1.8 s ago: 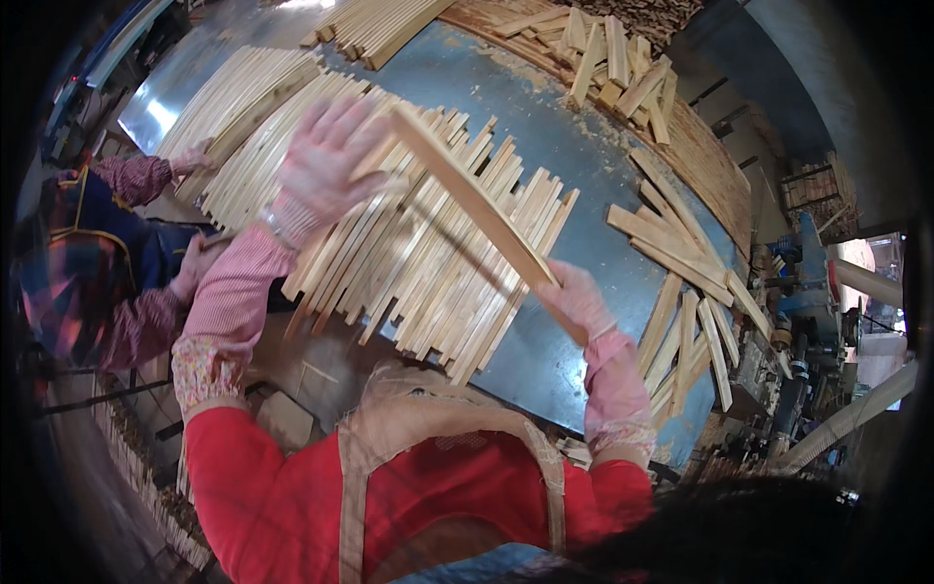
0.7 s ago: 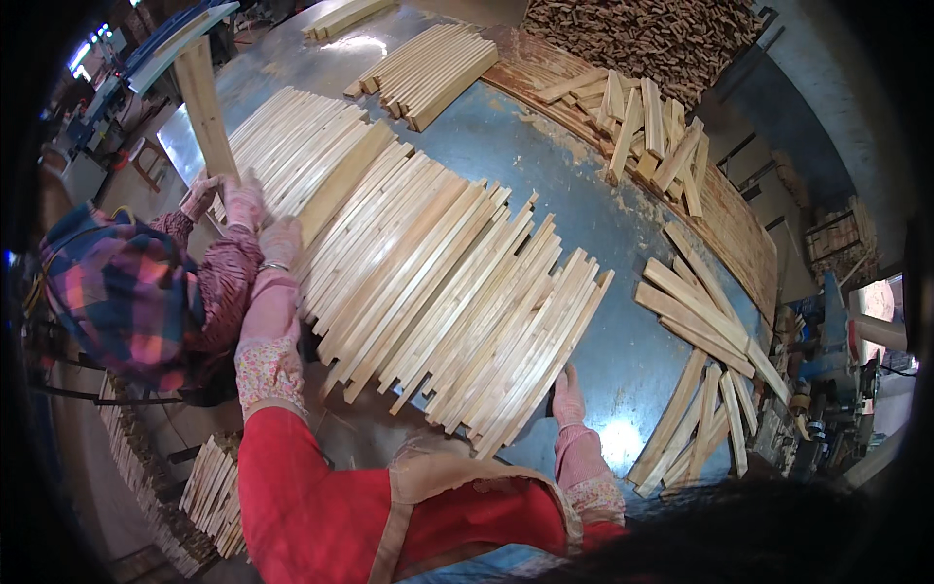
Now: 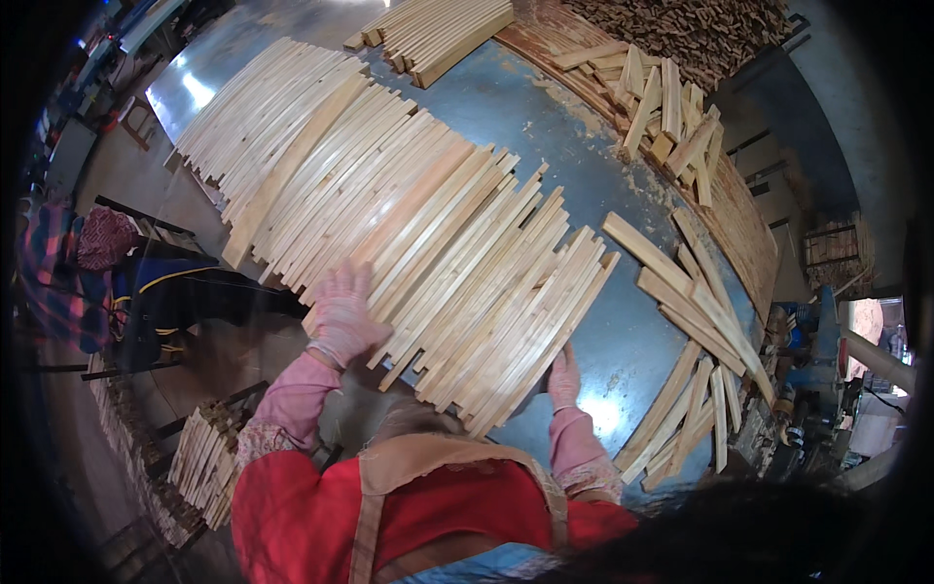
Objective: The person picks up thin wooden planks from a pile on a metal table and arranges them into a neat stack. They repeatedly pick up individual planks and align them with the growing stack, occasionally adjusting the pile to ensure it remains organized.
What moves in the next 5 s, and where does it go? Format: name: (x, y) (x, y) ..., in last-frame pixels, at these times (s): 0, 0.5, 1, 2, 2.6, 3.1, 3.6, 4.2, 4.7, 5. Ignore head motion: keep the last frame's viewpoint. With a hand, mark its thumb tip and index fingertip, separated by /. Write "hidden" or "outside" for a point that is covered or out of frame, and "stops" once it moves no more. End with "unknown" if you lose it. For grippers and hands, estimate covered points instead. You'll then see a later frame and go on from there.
small bunch of wooden planks: (420, 237) (427, 221) (489, 50) (480, 44) (480, 44) (480, 44) (480, 44) hidden hidden hidden
pale wooden plank: hidden hidden hidden hidden hidden (398, 162) (344, 161) (318, 166) stops
wide bundle of wooden planks: (489, 299) (489, 299) (489, 299) (464, 260) (472, 258) (473, 257) (453, 243) (443, 231) (456, 232) (455, 234)
left hand: (385, 329)/(360, 265) (358, 309)/(332, 256) (479, 72)/(459, 52) (386, 227)/(382, 185) (380, 260)/(369, 217) (357, 224)/(356, 209) (302, 202)/(298, 191) (309, 245)/(281, 254) (355, 300)/(352, 309) (376, 188)/(366, 177)
right hand: (558, 349)/(565, 338) (545, 340)/(562, 332) (547, 313)/(563, 306) (470, 134)/(483, 117) (446, 128)/(461, 124) (521, 164)/(550, 156) (523, 274)/(530, 280) (520, 245)/(549, 241) (545, 251)/(562, 243) (555, 197)/(572, 189)

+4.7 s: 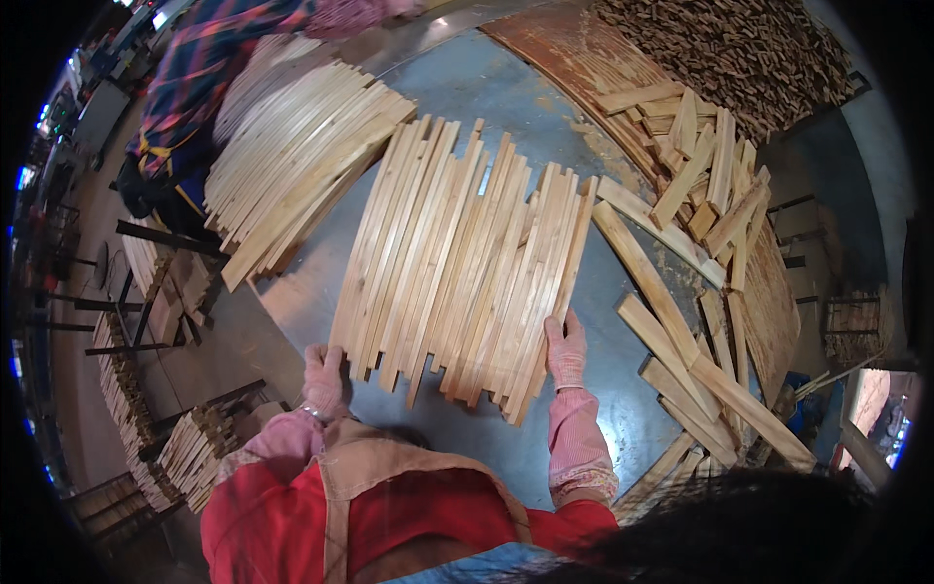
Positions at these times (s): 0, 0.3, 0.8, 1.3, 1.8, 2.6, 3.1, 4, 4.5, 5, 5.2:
wide bundle of wooden planks: (464, 263) (467, 263) (459, 306) (569, 152) (407, 373) (405, 289) (338, 205) (312, 167) (293, 158) (290, 142) (290, 142)
narrow bunch of wooden planks: hidden hidden hidden hidden hidden hidden (368, 260) (336, 227) (318, 216) (321, 213) (334, 216)
left hand: (333, 342)/(331, 347) (368, 224)/(361, 208) (378, 275)/(390, 258) (358, 156)/(384, 78) (312, 298)/(336, 259) (295, 296)/(297, 284) (245, 186)/(239, 181) (236, 175)/(224, 160) (246, 260)/(240, 251) (249, 265)/(252, 252) (282, 242)/(286, 228)
right hand: (545, 319)/(567, 308) (568, 257)/(589, 247) (595, 333)/(560, 318) (759, 379)/(748, 317) (544, 469)/(517, 444) (467, 380)/(476, 366) (348, 285)/(368, 275) (312, 230)/(352, 218) (311, 221)/(327, 213) (314, 224)/(348, 220) (326, 231)/(351, 224)

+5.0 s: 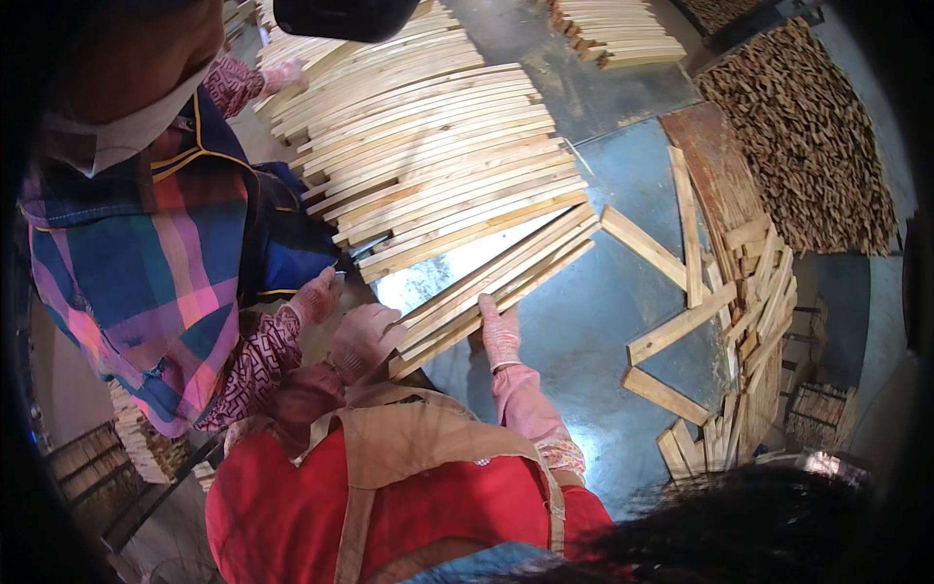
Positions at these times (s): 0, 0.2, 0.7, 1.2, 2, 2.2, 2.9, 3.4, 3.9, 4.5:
narrow bunch of wooden planks: (496, 289) (502, 289) (505, 285) (517, 291) (520, 272) (507, 277) (501, 267) (375, 172) hidden hidden
thin wooden plank: (687, 222) (687, 222) (687, 222) (687, 222) (687, 222) (687, 222) (687, 222) (687, 222) (658, 218) (652, 321)
left hand: (402, 335)/(399, 312) (444, 310)/(439, 285) (443, 323)/(442, 285) (471, 340)/(468, 292) (442, 337)/(447, 290) (444, 346)/(441, 292) (493, 339)/(503, 317) (379, 188)/(380, 191) (529, 307)/(527, 274) (455, 303)/(466, 283)
right hand: (481, 295)/(504, 287) (487, 301)/(503, 290) (487, 302)/(500, 289) (518, 295)/(518, 284) (527, 289)/(507, 274) (516, 291)/(495, 280) (494, 275)/(458, 272) (595, 318)/(615, 315) (663, 295)/(679, 284) (642, 335)/(656, 335)

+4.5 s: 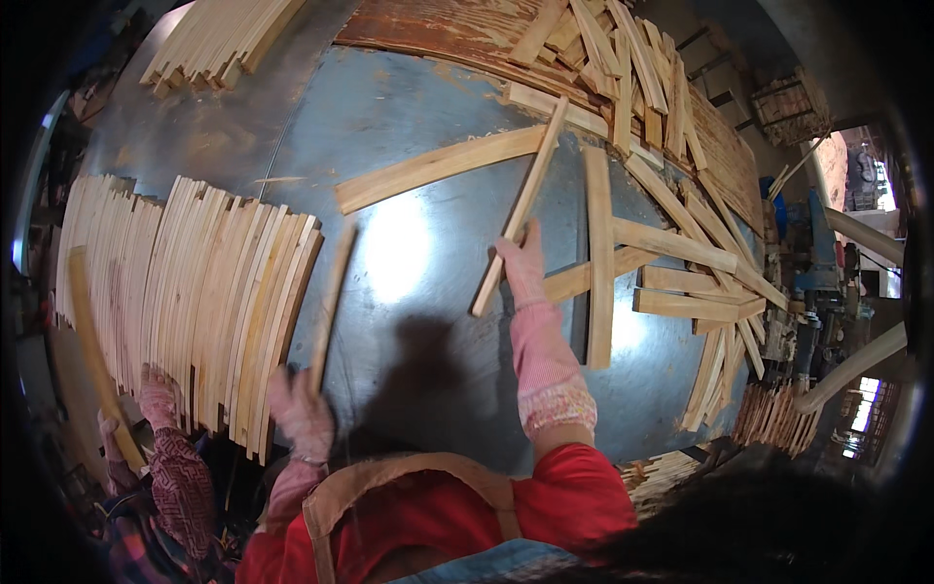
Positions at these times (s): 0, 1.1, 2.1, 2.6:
thin wooden plank: (521, 204) (349, 303) (393, 293) (421, 295)
thin wooden plank: (441, 164) (461, 166) (404, 296) (432, 300)
thin wooden plank with a knot: (600, 251) (600, 251) (516, 291) (447, 312)
left hand: (312, 389)/(301, 370) (325, 406)/(310, 380) (369, 371)/(383, 369) (332, 317)/(351, 299)
right hand: (502, 244)/(526, 222) (466, 159)/(454, 172) (526, 316)/(500, 300) (535, 269)/(580, 261)

